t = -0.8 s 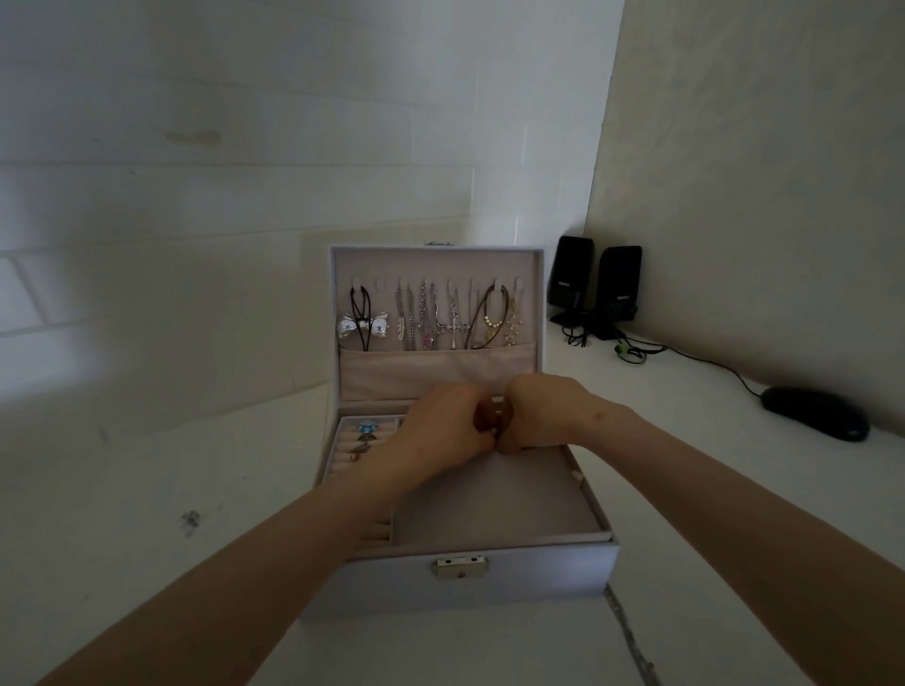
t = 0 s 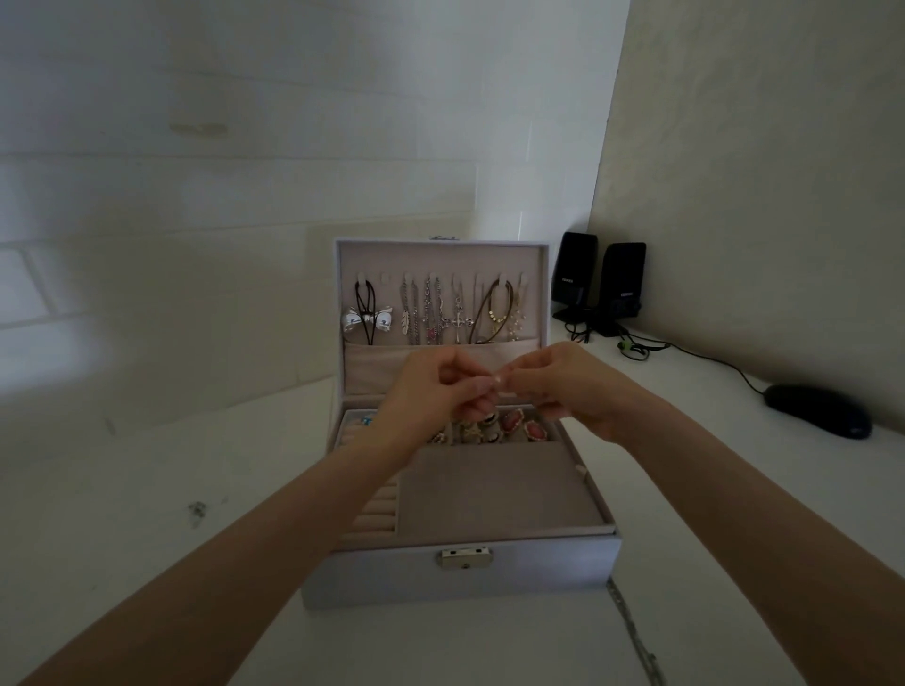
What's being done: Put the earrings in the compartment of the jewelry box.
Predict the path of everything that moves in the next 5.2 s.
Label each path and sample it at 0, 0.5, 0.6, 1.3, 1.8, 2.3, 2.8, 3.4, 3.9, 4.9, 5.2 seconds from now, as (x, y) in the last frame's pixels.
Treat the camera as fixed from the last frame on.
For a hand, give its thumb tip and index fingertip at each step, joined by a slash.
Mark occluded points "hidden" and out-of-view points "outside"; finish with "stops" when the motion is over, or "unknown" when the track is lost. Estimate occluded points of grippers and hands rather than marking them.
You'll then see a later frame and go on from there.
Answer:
small gold drop earring: hidden hidden hidden (459, 455) (456, 457) (453, 461) (450, 462) (446, 461) (447, 455) (438, 464) (437, 464)
left hand: (491, 388)/(490, 383) (413, 445)/(415, 437) (414, 450)/(415, 444) stops
right hand: (490, 384)/(491, 390) (453, 442)/(446, 424) (445, 447)/(442, 427) (441, 449)/(442, 442) (446, 455)/(439, 441) (443, 460)/(436, 437) (427, 460)/(429, 444) (428, 449)/(439, 442) (426, 443)/(435, 432) (438, 462)/(438, 454) (436, 455)/(437, 454)

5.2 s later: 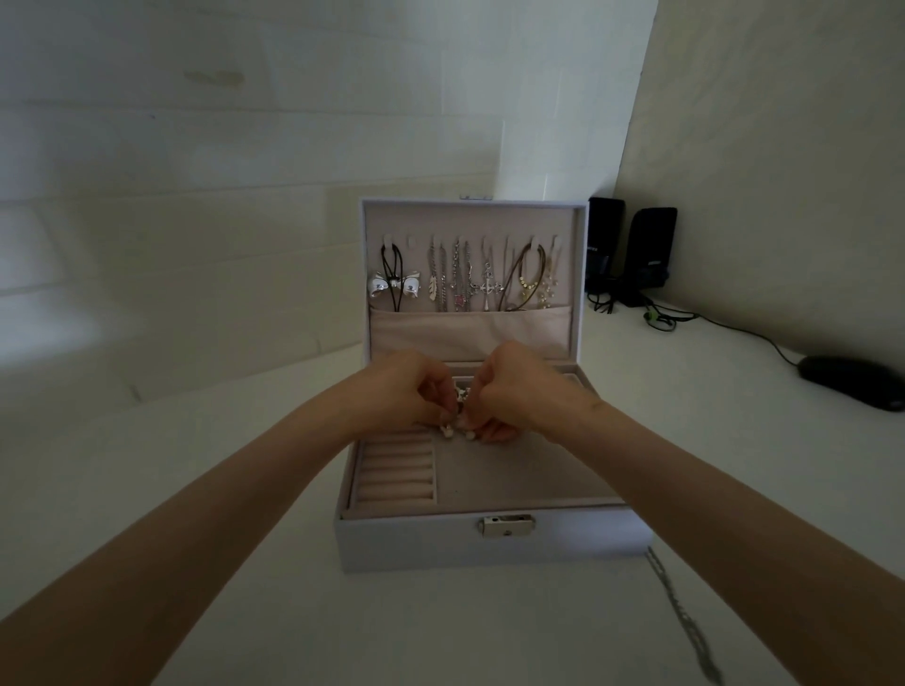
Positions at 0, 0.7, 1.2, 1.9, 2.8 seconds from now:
lavender jewelry box with hinged lid: (482, 378) (482, 378) (482, 378) (489, 399) (488, 446)
left hand: (449, 420)/(454, 413) (456, 426)/(457, 414) (374, 259)/(350, 248) (388, 295)/(430, 305) (405, 339)/(403, 360)
right hand: (468, 423)/(470, 423) (470, 429)/(467, 423) (549, 280)/(561, 263) (593, 285)/(569, 284) (546, 361)/(538, 334)

